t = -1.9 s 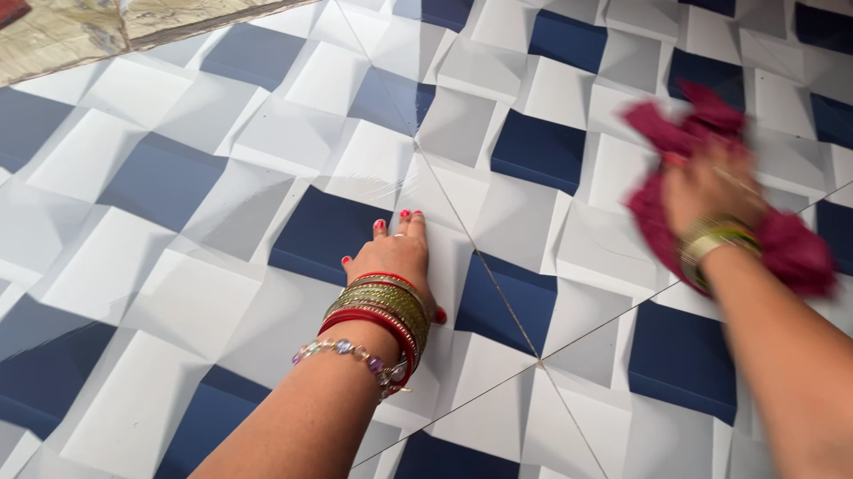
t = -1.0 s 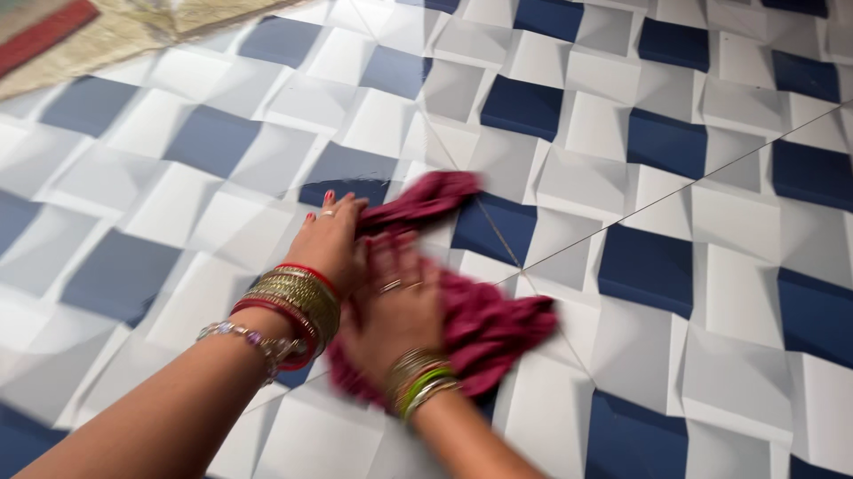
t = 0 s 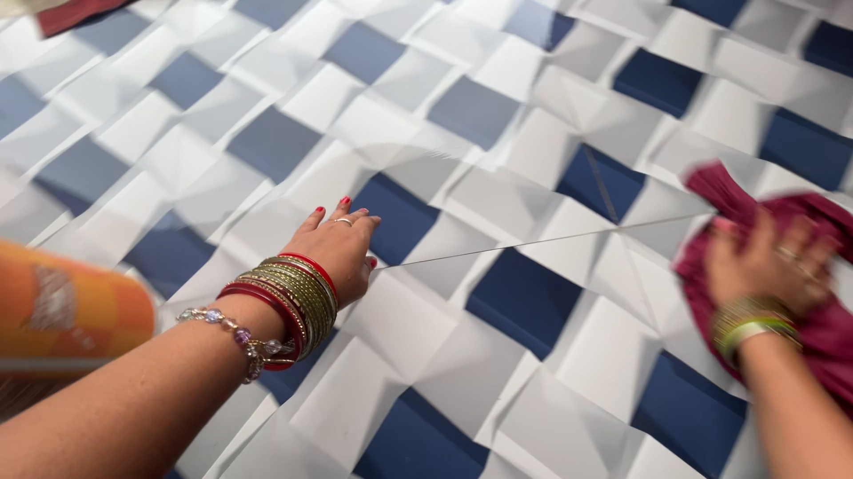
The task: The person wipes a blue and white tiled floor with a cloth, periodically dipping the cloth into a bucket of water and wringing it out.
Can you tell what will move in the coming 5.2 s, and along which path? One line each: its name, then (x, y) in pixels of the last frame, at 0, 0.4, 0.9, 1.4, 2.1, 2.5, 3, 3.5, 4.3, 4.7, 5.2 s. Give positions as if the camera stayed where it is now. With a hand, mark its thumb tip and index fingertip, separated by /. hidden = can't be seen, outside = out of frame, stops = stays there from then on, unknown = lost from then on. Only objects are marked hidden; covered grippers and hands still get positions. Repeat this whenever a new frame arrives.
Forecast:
maroon cloth: (773, 259) (385, 250) (452, 335) (827, 410) (345, 386) (330, 452) outside outside (768, 314) (728, 406) outside
left hand: (363, 261)/(369, 218) (246, 301)/(247, 249) (250, 388)/(237, 323) (255, 423)/(264, 337) (288, 405)/(278, 331) (248, 421)/(238, 355) (388, 470)/(393, 416) (531, 477)/(530, 362) outside/(525, 333) outside/(518, 335) (470, 476)/(463, 388)
right hand: (718, 225)/(763, 209) (302, 273)/(312, 224) (410, 344)/(393, 308) (743, 358)/(799, 356) (281, 425)/(296, 355) outside/(241, 456) outside/(481, 453) outside (691, 296)/(704, 263) unknown

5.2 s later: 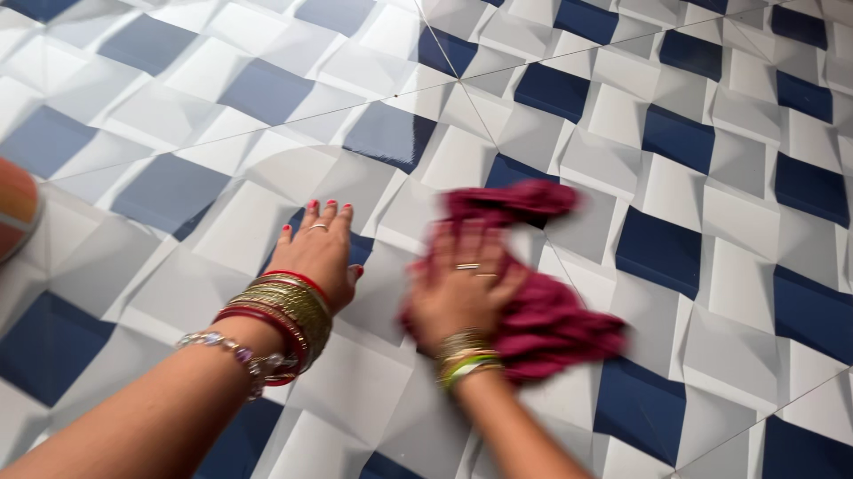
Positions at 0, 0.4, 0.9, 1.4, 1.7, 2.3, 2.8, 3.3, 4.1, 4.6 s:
maroon cloth: (513, 293) (432, 362) (810, 416) (470, 305) (410, 343) (543, 245) (628, 183) (316, 264) (75, 384) outside
left hand: (358, 271)/(342, 203) (332, 298)/(308, 226) (383, 308)/(371, 241) (334, 310)/(310, 242) (366, 301)/(345, 224) (366, 281)/(353, 210) (312, 272)/(303, 210) (211, 334)/(189, 253) (22, 436)/outside outside
right hand: (418, 269)/(446, 225) (361, 401)/(361, 352) (740, 370)/(783, 353) (355, 307)/(379, 251) (315, 387)/(309, 329) unknown

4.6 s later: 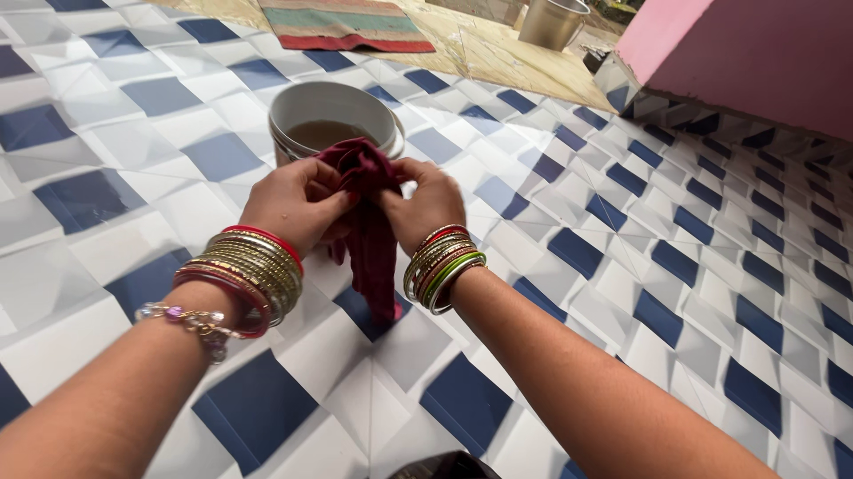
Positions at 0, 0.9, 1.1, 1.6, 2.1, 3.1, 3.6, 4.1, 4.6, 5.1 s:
maroon cloth: (365, 213) (357, 226) (362, 230) (512, 299) (707, 375) (772, 344) (721, 304) (647, 351) (671, 340) (661, 322)
orange and white plastic bucket: (333, 146) (338, 150) (335, 162) (470, 242) (647, 323) (660, 335) stops
left hand: (348, 195)/(342, 185) (303, 204)/(314, 141) (339, 238)/(334, 162) (454, 324)/(478, 250) (623, 407)/(667, 342) (752, 379)/(733, 351) (703, 285)/(691, 252) (664, 336)/(641, 299) (667, 330)/(656, 326) (653, 315)/(647, 281)
right hand: (382, 193)/(385, 172) (334, 179)/(335, 159) (354, 199)/(347, 176) (498, 281)/(494, 264) (682, 381)/(676, 352) (843, 299)/(831, 292) (798, 283)/(795, 276) (629, 338)/(632, 294) (689, 306)/(691, 290) (669, 309)/(662, 295)

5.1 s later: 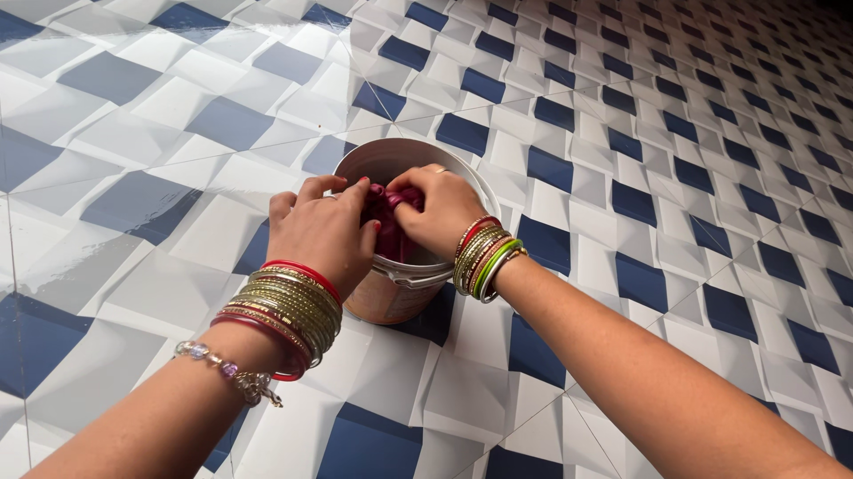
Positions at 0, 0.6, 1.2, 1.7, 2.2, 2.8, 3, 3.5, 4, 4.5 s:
maroon cloth: (392, 224) (394, 212) (435, 204) (393, 217) (403, 203) (426, 187) (414, 197) (433, 190) (428, 194) (427, 234)
left hand: (370, 222)/(362, 182) (378, 224)/(372, 193) (401, 248)/(385, 224) (371, 240)/(370, 214) (387, 220)/(389, 156) (402, 217)/(368, 119) (420, 219)/(390, 102) (451, 257)/(399, 145) (448, 240)/(405, 193) (441, 244)/(431, 212)
right hand: (398, 205)/(395, 190) (411, 199)/(419, 188) (469, 173)/(493, 143) (408, 244)/(409, 167) (407, 216)/(407, 174) (454, 211)/(474, 135) (412, 246)/(411, 149) (434, 201)/(445, 165) (483, 204)/(461, 143) (427, 179)/(397, 159)

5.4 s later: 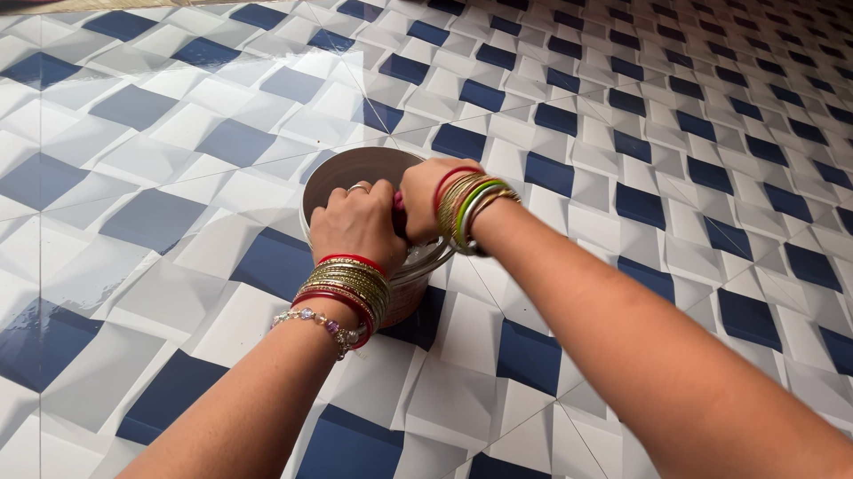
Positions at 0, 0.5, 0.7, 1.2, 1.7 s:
maroon cloth: (399, 206) (383, 209) (382, 212) (390, 220) (392, 212)
left hand: (391, 227)/(381, 210) (403, 223)/(384, 220) (404, 237)/(394, 223) (391, 226)/(381, 230) (389, 222)/(384, 226)
right hand: (422, 227)/(434, 220) (388, 193)/(357, 166) (388, 188)/(359, 166) (398, 210)/(401, 198) (407, 228)/(406, 211)

